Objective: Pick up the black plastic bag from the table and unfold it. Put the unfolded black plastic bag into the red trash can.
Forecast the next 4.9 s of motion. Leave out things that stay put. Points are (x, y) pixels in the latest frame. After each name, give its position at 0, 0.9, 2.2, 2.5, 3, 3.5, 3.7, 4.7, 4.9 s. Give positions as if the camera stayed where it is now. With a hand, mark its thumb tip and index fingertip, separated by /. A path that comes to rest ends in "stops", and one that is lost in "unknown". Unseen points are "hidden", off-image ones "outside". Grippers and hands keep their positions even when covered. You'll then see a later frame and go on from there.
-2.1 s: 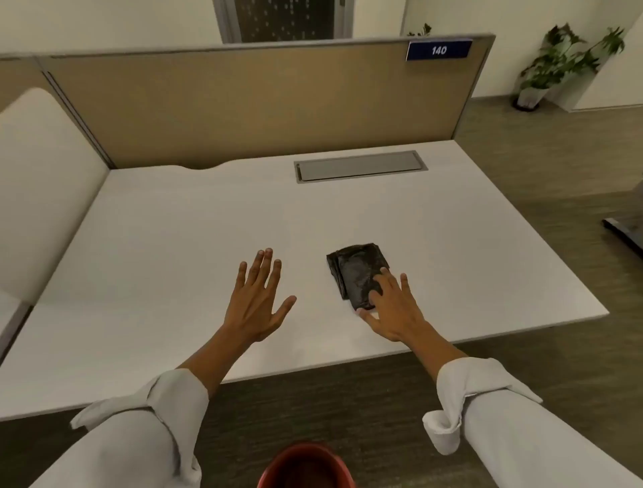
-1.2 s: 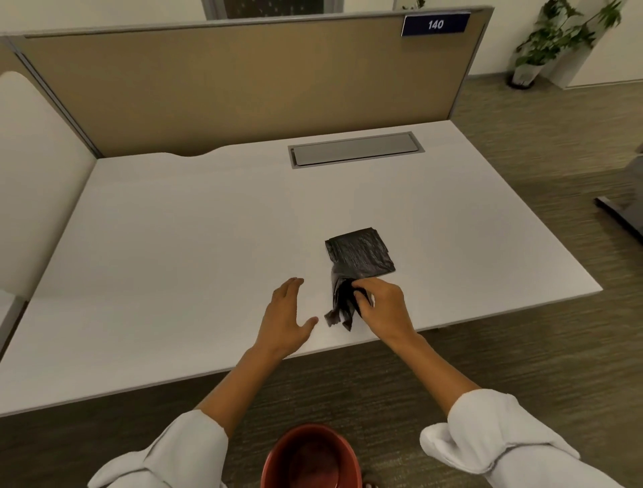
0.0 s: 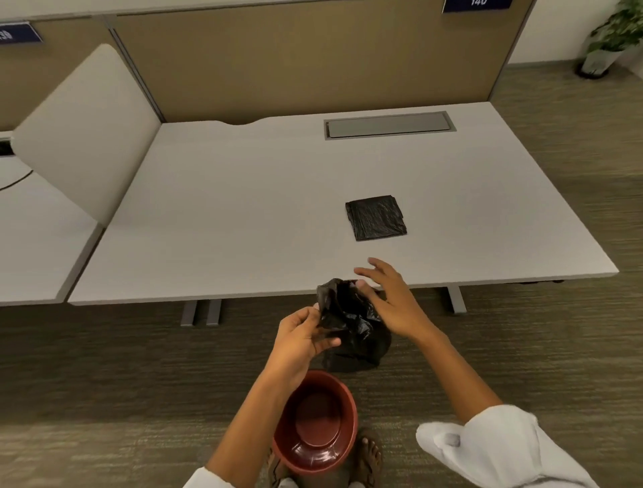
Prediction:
black plastic bag: (353, 324) (306, 392) (306, 411) (304, 402) (307, 397) (311, 394) (311, 403) (312, 419) (313, 421)
left hand: (321, 308)/(336, 314) (273, 358)/(271, 369) (268, 418)/(267, 394) (266, 424)/(270, 380) (265, 411)/(271, 370) (265, 400)/(275, 380) (268, 416)/(275, 401) (265, 454)/(270, 449) (273, 470)/(276, 448)
right hand: (356, 285)/(352, 272) (315, 365)/(315, 365) (354, 389)/(343, 388) (354, 387)/(347, 393) (343, 394)/(334, 372) (356, 387)/(342, 373) (358, 407)/(354, 396) (349, 469)/(353, 444) (345, 471)/(349, 449)

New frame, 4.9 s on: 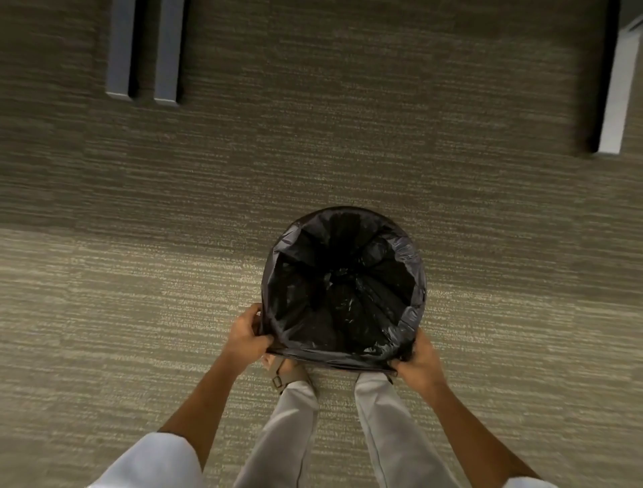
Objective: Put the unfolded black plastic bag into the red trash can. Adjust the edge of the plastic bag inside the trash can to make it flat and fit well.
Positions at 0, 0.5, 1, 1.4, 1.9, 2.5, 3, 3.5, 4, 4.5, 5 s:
left hand: (269, 344)/(275, 315) (263, 316)/(276, 308) (263, 277)/(278, 277) (264, 280)/(276, 275) (263, 236)/(281, 252) (276, 241)/(271, 261) (271, 235)/(278, 254) (263, 255)/(264, 266) (262, 280)/(279, 284) (263, 289)/(278, 293) (261, 283)/(281, 294)
right hand: (386, 362)/(395, 332) (410, 340)/(398, 329) (425, 293)/(413, 292) (432, 293)/(413, 284) (419, 256)/(401, 268) (316, 266)/(317, 260) (364, 274)/(370, 257) (367, 315)/(369, 295) (430, 290)/(410, 293) (435, 293)/(411, 297) (430, 311)/(415, 304)

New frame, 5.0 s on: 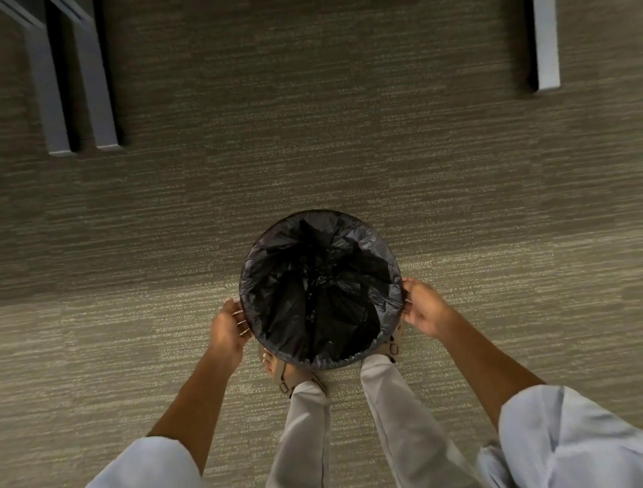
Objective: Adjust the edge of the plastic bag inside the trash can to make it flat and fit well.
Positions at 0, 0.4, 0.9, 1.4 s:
black plastic bag: (321, 289) (328, 290) (385, 265) (536, 136)
red trash can: (321, 290) (328, 291) (384, 266) (540, 135)
left hand: (233, 302)/(254, 307) (236, 301)/(257, 308) (287, 232)/(310, 250) (404, 114)/(409, 140)
right hand: (401, 287)/(387, 284) (406, 270)/(394, 280) (460, 287)/(460, 282) (570, 205)/(580, 205)

